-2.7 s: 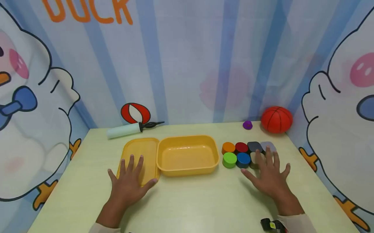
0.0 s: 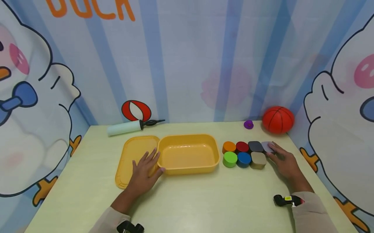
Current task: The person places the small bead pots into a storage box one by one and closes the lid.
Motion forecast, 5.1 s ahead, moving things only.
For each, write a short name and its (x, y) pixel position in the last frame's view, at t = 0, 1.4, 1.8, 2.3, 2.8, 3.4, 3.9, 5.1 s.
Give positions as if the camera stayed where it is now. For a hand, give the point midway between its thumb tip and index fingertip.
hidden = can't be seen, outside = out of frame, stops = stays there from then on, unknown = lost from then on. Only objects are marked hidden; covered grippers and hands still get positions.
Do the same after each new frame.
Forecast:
lavender square bead pot: (267, 147) (273, 142) (268, 138) (254, 134) (238, 135) (220, 135) (206, 136) (179, 145)
right hand: (261, 145) (268, 140) (263, 137) (251, 132) (237, 132) (220, 134) (206, 135) (179, 142)

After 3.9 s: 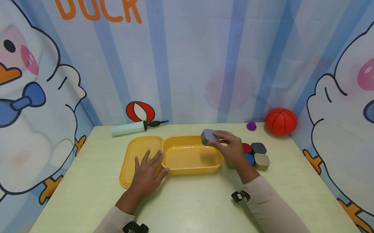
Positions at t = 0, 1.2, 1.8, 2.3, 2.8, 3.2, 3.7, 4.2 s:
lavender square bead pot: (209, 137) (182, 145) (178, 149) (175, 150) (172, 150) stops
right hand: (210, 136) (183, 142) (178, 147) stops

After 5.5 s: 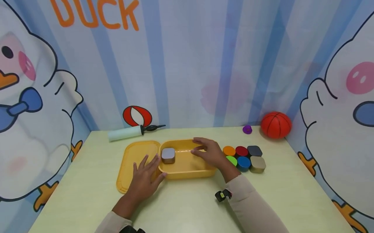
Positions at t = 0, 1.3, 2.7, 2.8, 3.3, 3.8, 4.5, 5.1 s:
right hand: (192, 142) (230, 145) (258, 153) (258, 154) (254, 158) stops

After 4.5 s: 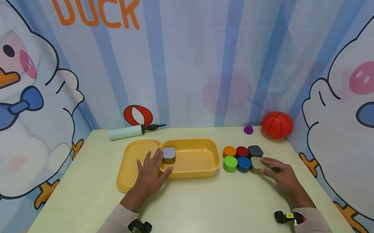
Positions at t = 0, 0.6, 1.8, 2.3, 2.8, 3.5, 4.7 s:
beige square bead pot: (258, 164) (260, 165) (226, 150) (208, 151) (192, 157) (183, 163) (172, 163)
right hand: (254, 160) (256, 160) (228, 149) (209, 150) (194, 156) (185, 159) (178, 160)

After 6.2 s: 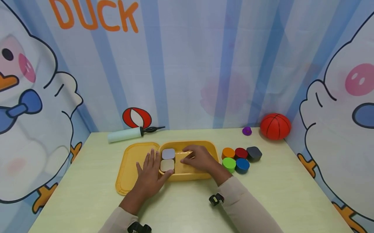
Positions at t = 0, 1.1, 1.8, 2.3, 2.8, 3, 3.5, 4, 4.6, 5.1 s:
dark gray square bead pot: (254, 154) (254, 154) (254, 154) (254, 153) (254, 154) (254, 154) (254, 154) (254, 153) (256, 151) (258, 146)
right hand: (182, 153) (212, 145) (232, 145) (244, 146) (246, 146) (245, 147) (245, 149) (246, 149) (248, 146) (252, 143)

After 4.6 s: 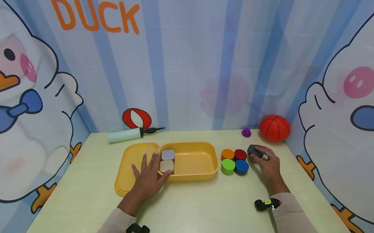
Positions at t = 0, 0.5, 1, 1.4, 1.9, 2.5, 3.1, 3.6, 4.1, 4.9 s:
dark gray square bead pot: (255, 152) (257, 148) (255, 145) (249, 142) (237, 140) (218, 142) (204, 142) (194, 144) (189, 149) (183, 154)
right hand: (248, 147) (251, 144) (249, 142) (244, 140) (233, 140) (217, 141) (204, 140) (194, 142) (189, 145) (184, 151)

